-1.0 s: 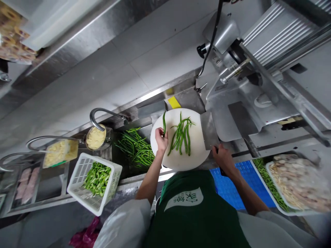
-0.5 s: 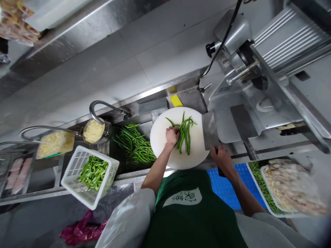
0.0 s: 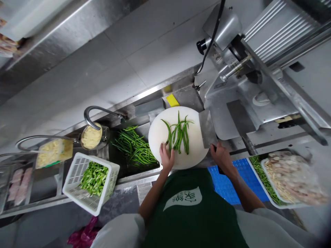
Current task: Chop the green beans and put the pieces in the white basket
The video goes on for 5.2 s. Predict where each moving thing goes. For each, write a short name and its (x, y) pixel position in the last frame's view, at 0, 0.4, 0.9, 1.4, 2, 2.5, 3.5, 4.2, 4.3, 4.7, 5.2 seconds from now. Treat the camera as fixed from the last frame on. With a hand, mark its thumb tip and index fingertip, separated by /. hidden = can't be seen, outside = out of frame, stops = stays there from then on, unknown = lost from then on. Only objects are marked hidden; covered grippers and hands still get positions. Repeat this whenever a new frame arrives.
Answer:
steel cleaver with black handle: (208, 131) (208, 129) (208, 130) (208, 130) (208, 130) (208, 129) (188, 130) (196, 130) (198, 131) (202, 131) (202, 132)
bunch of green beans: (180, 135) (180, 130) (171, 140) (173, 140) (172, 139) (173, 140) stops
left hand: (171, 148)/(165, 142) (189, 141)/(177, 131) (161, 144)/(157, 135) (161, 135)/(162, 132) (160, 134)/(161, 133) (156, 138)/(156, 133) (168, 148)/(162, 140) (169, 139)/(169, 140) (170, 138)/(169, 139) (157, 130)/(157, 132) (159, 136)/(162, 136)
right hand: (211, 145)/(214, 146) (211, 145)/(215, 147) (211, 145)/(215, 147) (211, 145)/(215, 147) (211, 145)/(215, 146) (211, 145)/(216, 146) (189, 142)/(196, 146) (198, 144)/(202, 148) (199, 144)/(204, 148) (203, 145)/(207, 149) (204, 146)/(207, 151)

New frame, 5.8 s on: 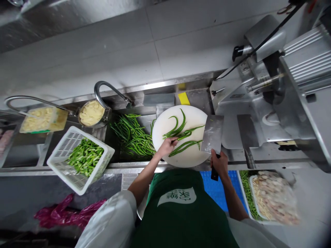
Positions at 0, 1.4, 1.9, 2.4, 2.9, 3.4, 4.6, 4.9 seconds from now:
steel cleaver with black handle: (213, 136) hidden (220, 137) (200, 134) (185, 134) (184, 134) (183, 136) (181, 136)
left hand: (179, 140)/(180, 142) (174, 140)/(171, 132) (177, 140)/(174, 130) (172, 138)/(170, 134) (171, 136)/(167, 128) (176, 136)/(167, 127) stops

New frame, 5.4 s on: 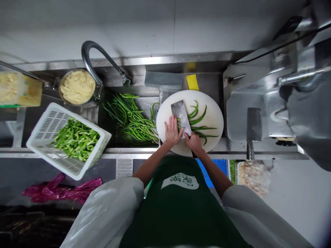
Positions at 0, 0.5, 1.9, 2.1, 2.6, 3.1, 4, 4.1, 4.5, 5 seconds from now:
steel cleaver with black handle: (182, 119) (195, 125) (201, 123) (200, 124) (194, 121) (196, 120) (213, 122) (224, 122) (218, 131) (204, 127)
bunch of green beans: (192, 124) (185, 125) (187, 125) (187, 126) (185, 127) (185, 126) (190, 126) (191, 127) (193, 129) (183, 129)
left hand: (183, 129)/(176, 118) (189, 128)/(181, 116) (192, 128)/(187, 116) (194, 128)/(187, 115) (193, 128)/(187, 115) (189, 130)/(187, 119) (185, 122)/(184, 121) (189, 117)/(188, 115) (190, 120)/(192, 114) (199, 130)/(196, 117)
right hand: (185, 134)/(188, 136) (199, 136)/(200, 140) (204, 137)/(206, 139) (203, 137)/(205, 139) (197, 135)/(200, 138) (199, 134)/(201, 137) (213, 134)/(211, 138) (222, 136)/(219, 140) (218, 144)/(217, 148) (207, 142)/(208, 145)

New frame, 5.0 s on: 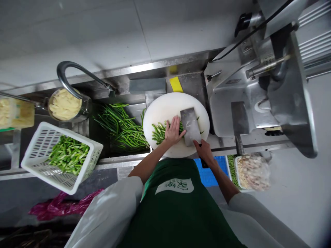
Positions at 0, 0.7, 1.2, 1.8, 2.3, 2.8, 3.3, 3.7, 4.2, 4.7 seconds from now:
steel cleaver with black handle: (191, 127) (184, 122) (205, 126) (193, 125) (196, 123) (206, 124) (198, 126) (195, 119) (206, 121) (194, 114)
left hand: (185, 131)/(180, 118) (181, 132)/(178, 121) (182, 128)/(182, 127) (190, 130)/(184, 118) (186, 131)/(183, 120) (188, 124)/(189, 118) (194, 130)/(189, 118) (193, 131)/(189, 120) (200, 130)/(194, 118) (198, 130)/(191, 119)
right hand: (194, 141)/(197, 144) (186, 136)/(188, 139) (205, 139)/(204, 143) (198, 139)/(200, 142) (198, 136)/(199, 139) (210, 137)/(210, 142) (202, 139)/(203, 142) (200, 133)/(201, 136) (210, 134)/(210, 137) (199, 127)/(201, 129)

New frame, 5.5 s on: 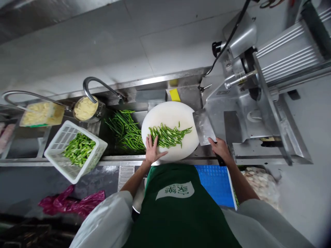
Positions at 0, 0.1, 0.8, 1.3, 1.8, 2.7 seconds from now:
steel cleaver with black handle: (204, 128) (203, 132) (182, 137) (119, 141) (141, 140) (176, 138)
bunch of green beans: (168, 136) (170, 135) (173, 128) (101, 139) (51, 156) (71, 145)
left hand: (167, 150)/(156, 135) (172, 149)/(162, 134) (185, 137)/(183, 129) (116, 141)/(112, 134) (66, 150)/(65, 147) (178, 134)/(177, 123)
right hand: (208, 138)/(209, 143) (206, 143)/(207, 148) (184, 149)/(185, 150) (124, 153)/(129, 155) unknown

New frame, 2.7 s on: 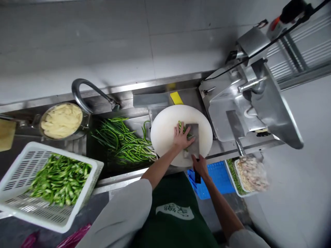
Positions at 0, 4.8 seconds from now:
left hand: (194, 137)/(190, 126) (102, 122)/(105, 120)

